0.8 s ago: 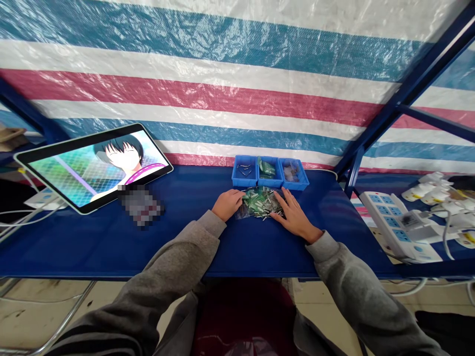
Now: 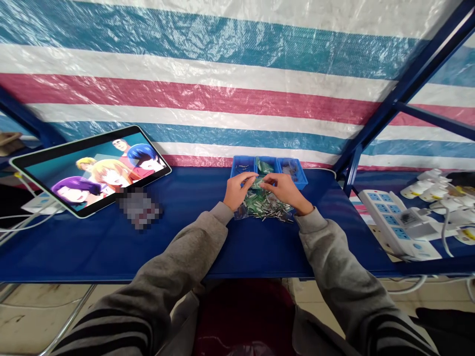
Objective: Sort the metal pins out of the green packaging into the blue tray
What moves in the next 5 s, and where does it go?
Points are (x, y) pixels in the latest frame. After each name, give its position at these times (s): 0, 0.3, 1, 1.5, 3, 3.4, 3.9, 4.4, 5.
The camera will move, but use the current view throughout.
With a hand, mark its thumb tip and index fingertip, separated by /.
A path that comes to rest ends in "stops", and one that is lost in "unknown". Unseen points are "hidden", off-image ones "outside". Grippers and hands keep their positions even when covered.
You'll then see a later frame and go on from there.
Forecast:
left hand: (256, 177)/(259, 176) (259, 187)/(255, 187) (262, 191)/(259, 186) (259, 188)/(257, 187) (257, 185)/(256, 183) (254, 181)/(252, 180) (259, 186)/(257, 184) (253, 179)/(254, 190) (255, 181)/(256, 184)
right hand: (258, 183)/(262, 187) (263, 185)/(265, 191) (263, 188)/(264, 179) (264, 187)/(264, 189) (264, 187)/(263, 185) (265, 188)/(261, 178) (267, 184)/(268, 175) (265, 186)/(264, 184) (263, 188)/(260, 185)

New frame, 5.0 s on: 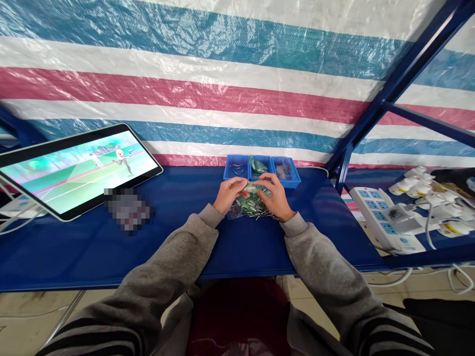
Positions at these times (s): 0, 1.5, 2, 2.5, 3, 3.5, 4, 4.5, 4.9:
left hand: (248, 180)/(249, 183) (252, 187)/(250, 179) (250, 182)/(250, 188) (246, 179)/(250, 187) (249, 183)/(246, 180) (251, 184)/(248, 187) (241, 176)/(241, 182) (239, 178)/(240, 183) (247, 196)/(247, 195)
right hand: (257, 188)/(253, 184) (264, 181)/(258, 178) (258, 184)/(258, 184) (257, 185)/(257, 186) (261, 188)/(252, 182) (259, 185)/(256, 179) (255, 189)/(262, 195) (267, 178)/(266, 173) (259, 199)/(260, 199)

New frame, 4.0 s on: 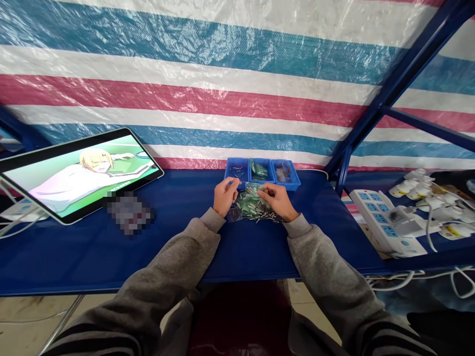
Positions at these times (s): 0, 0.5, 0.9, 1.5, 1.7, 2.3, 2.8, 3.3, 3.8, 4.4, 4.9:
thin metal pin: hidden hidden hidden hidden (260, 196) (256, 191) (255, 190) (255, 191) (253, 190) (255, 191) (249, 187)
left hand: (241, 179)/(241, 185) (239, 181)/(240, 186) (247, 199)/(247, 198) (249, 197)/(249, 199) (250, 196)/(250, 197) (251, 192)/(251, 194) (251, 191)/(251, 192) (251, 192)/(250, 193) (249, 190)/(249, 193) (251, 190)/(251, 193) (249, 187)/(252, 185)
right hand: (255, 191)/(262, 198) (267, 181)/(267, 175) (259, 202)/(261, 201) (259, 203)/(261, 203) (259, 195)/(262, 196) (259, 188)/(261, 191) (260, 186)/(262, 196) (258, 187)/(260, 196) (258, 188)/(258, 193) (258, 187)/(259, 195) (264, 182)/(260, 189)

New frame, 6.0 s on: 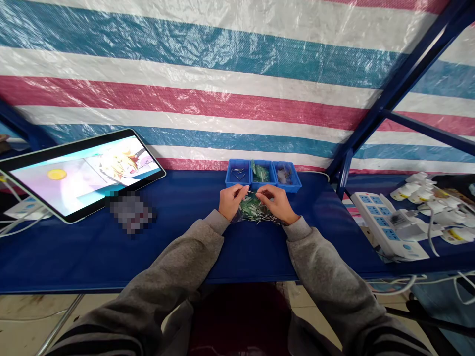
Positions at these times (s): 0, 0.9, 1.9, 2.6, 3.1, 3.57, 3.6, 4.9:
left hand: (249, 188)/(247, 197) (239, 184)/(241, 182) (250, 192)/(251, 194) (252, 192)/(252, 194) (254, 192)/(253, 191) (252, 190)/(254, 188) (253, 191)/(255, 187) (254, 191)/(252, 192)
right hand: (255, 194)/(257, 196) (262, 189)/(260, 190) (257, 193)/(256, 195) (260, 189)/(260, 195) (259, 190)/(258, 195) (267, 184)/(262, 185) (266, 184)/(262, 185) (257, 190)/(257, 199)

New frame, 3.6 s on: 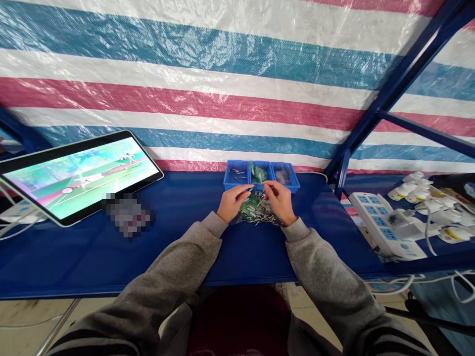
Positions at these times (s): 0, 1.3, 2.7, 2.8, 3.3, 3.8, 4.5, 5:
left hand: (251, 192)/(253, 189) (252, 192)/(251, 193) (251, 191)/(251, 190) (251, 192)/(252, 192) (253, 195)/(254, 195) (252, 195)/(255, 191) (239, 177)/(241, 168) (246, 196)/(246, 200)
right hand: (265, 185)/(260, 186) (256, 192)/(256, 200) (258, 190)/(259, 194) (256, 192)/(257, 196) (261, 187)/(259, 189) (254, 195)/(255, 196) (260, 188)/(262, 201) (259, 188)/(261, 200)

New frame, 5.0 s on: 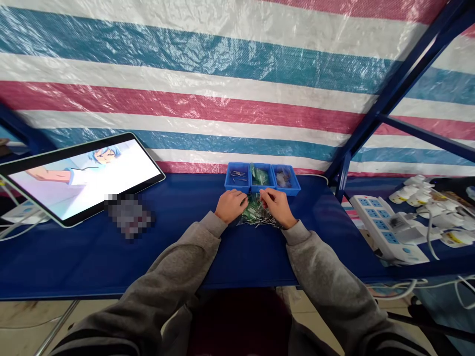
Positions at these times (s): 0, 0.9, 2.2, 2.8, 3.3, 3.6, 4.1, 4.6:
left hand: (247, 198)/(247, 202) (249, 192)/(247, 190) (254, 194)/(251, 182) (251, 190)/(248, 185) (253, 193)/(252, 188) (248, 187)/(250, 193) (252, 194)/(251, 190) (252, 193)/(250, 185)
right hand: (260, 190)/(261, 202) (264, 189)/(258, 182) (268, 189)/(260, 181) (266, 189)/(261, 178) (264, 190)/(260, 181) (258, 194)/(257, 191) (261, 193)/(258, 188) (263, 190)/(259, 184)

